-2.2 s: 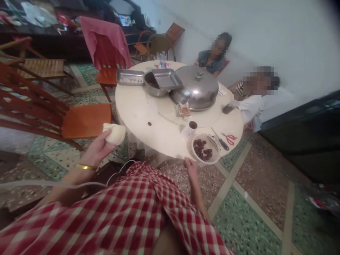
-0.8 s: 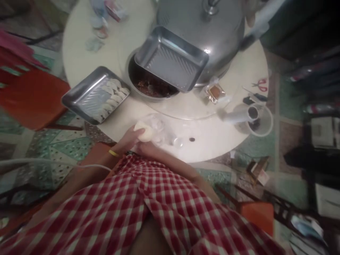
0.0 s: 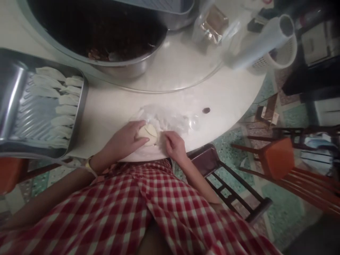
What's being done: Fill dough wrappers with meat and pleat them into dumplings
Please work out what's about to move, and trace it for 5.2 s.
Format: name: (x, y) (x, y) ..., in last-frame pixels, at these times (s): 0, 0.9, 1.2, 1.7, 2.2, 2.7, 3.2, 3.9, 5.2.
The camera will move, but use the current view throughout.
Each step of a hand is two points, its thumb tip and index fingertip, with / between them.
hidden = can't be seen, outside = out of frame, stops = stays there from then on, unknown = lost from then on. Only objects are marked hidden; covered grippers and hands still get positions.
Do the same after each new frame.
stack of round dough wrappers: (148, 134) (151, 146) (151, 142) (149, 142) (152, 141) (149, 138) (149, 137) (146, 141) (146, 141)
left hand: (148, 139)/(147, 123) (147, 145)/(150, 138) (148, 143)/(147, 139) (144, 142)/(145, 138) (145, 145)/(142, 138) (143, 140)/(141, 143) (143, 137)/(142, 139) (145, 127)/(146, 121) (145, 129)/(144, 129)
right hand: (167, 139)/(161, 135) (162, 142)/(156, 138) (165, 143)/(160, 138) (165, 140)/(161, 137) (167, 137)/(163, 134) (166, 141)/(163, 138) (160, 145)/(157, 142) (157, 137)/(155, 133) (153, 133)/(151, 133)

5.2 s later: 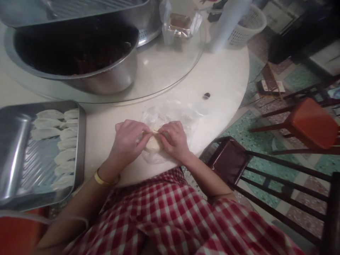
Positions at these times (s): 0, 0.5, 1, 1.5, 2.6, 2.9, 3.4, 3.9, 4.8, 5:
left hand: (149, 133)/(149, 134) (148, 134)/(149, 136) (149, 134)/(149, 135) (149, 134)/(150, 136) (148, 134)/(151, 137) (147, 134)/(149, 132) (151, 136)/(148, 135) (144, 142)/(148, 141) (141, 128)/(138, 122) (141, 139)/(139, 132)
right hand: (160, 134)/(158, 135) (159, 135)/(158, 136) (157, 133)/(155, 134) (156, 133)/(155, 135) (155, 132)/(155, 134) (155, 130)/(156, 132) (158, 137)/(155, 134) (159, 148)/(154, 144) (156, 133)/(160, 131) (152, 136)/(160, 134)

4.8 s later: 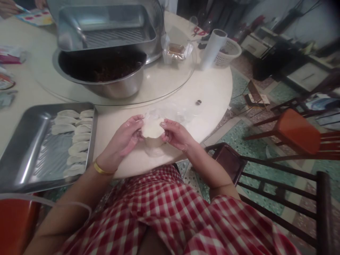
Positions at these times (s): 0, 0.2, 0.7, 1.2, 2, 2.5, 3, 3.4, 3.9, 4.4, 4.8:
thin round dough wrapper: (152, 128) (154, 130) (140, 135) (145, 133) (147, 137) (147, 137) (149, 137) (150, 138) (149, 138) (149, 137) (152, 130)
left hand: (145, 122)/(142, 119) (145, 130)/(144, 125) (139, 125)/(138, 128) (140, 133)/(147, 131) (146, 135)/(149, 133) (145, 132)/(147, 132) (146, 135)/(147, 136) (147, 137)/(148, 138) (147, 136)/(148, 138) (146, 134)/(146, 133) (150, 137)/(148, 134)
right hand: (157, 125)/(160, 126) (154, 125)/(160, 126) (144, 132)/(147, 132) (144, 131)/(148, 134) (145, 133)/(149, 136) (145, 133)/(148, 137) (147, 135)/(150, 136) (149, 136)/(151, 138) (147, 136)/(152, 138) (150, 132)/(153, 137) (155, 126)/(156, 131)

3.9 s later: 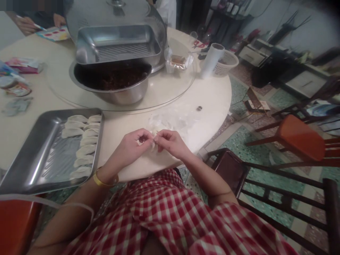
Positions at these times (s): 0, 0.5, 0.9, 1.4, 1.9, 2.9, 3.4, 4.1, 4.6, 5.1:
thin round dough wrapper: (154, 141) (154, 140) (156, 134) (152, 144) (153, 137) (147, 142) stops
left hand: (152, 140)/(152, 141) (151, 137)/(151, 137) (155, 141)/(152, 138) (151, 133)/(148, 135) (146, 131)/(145, 127) (145, 137)/(145, 137) (147, 140)/(147, 139) (147, 139)/(149, 139) (147, 141)/(149, 140) (145, 140)/(146, 140)
right hand: (152, 139)/(156, 142) (155, 135)/(157, 140) (159, 130)/(160, 135) (155, 134)/(152, 130) (157, 131)/(158, 135) (149, 137)/(151, 140) (148, 140)/(151, 142) (147, 139)/(149, 142) (147, 140)/(150, 143) (149, 140)/(150, 147)

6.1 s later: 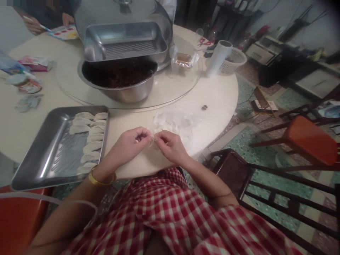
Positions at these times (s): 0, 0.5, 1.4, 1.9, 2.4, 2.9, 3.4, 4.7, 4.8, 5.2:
thin round dough wrapper: (152, 139) (153, 139) (153, 142) (153, 135) (154, 139) (154, 137) (154, 135) (161, 129) (163, 127) (162, 125)
left hand: (151, 137)/(150, 139) (151, 139)/(151, 141) (151, 138)/(151, 139) (150, 136)/(151, 134) (150, 133)/(148, 134) (149, 132)/(147, 132) (148, 133)/(147, 133) (142, 133)/(143, 128) (145, 132)/(144, 127) (153, 133)/(154, 133)
right hand: (156, 138)/(155, 144) (155, 138)/(153, 143) (155, 138)/(155, 143) (162, 131)/(160, 132) (159, 135)/(161, 139) (161, 131)/(163, 133) (160, 129)/(162, 128) (159, 128)/(163, 122) stops

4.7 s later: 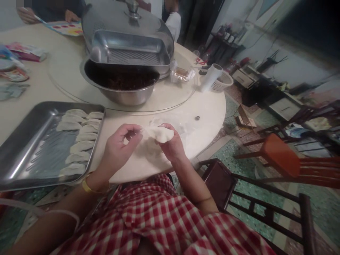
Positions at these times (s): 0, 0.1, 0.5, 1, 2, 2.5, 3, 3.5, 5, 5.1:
thin round dough wrapper: (160, 133) (161, 132) (161, 129) (158, 133) (159, 141) (159, 141) (160, 141) (161, 145) (166, 144) (165, 144)
left hand: (141, 136)/(142, 131) (143, 135)/(143, 130) (151, 137)/(152, 137) (151, 138)/(149, 141) (159, 139)/(158, 141) (159, 140)/(158, 140) (159, 141)/(159, 141) (160, 141)/(162, 140) (161, 141)/(158, 140) (160, 142)/(158, 141)
right hand: (159, 132)/(162, 127) (160, 130)/(162, 126) (159, 130)/(161, 126) (157, 133)/(159, 128) (160, 141)/(161, 142) (160, 141)/(161, 142) (160, 140)/(161, 142) (162, 141)/(163, 143) (172, 147)/(170, 141) (169, 145)/(168, 142)

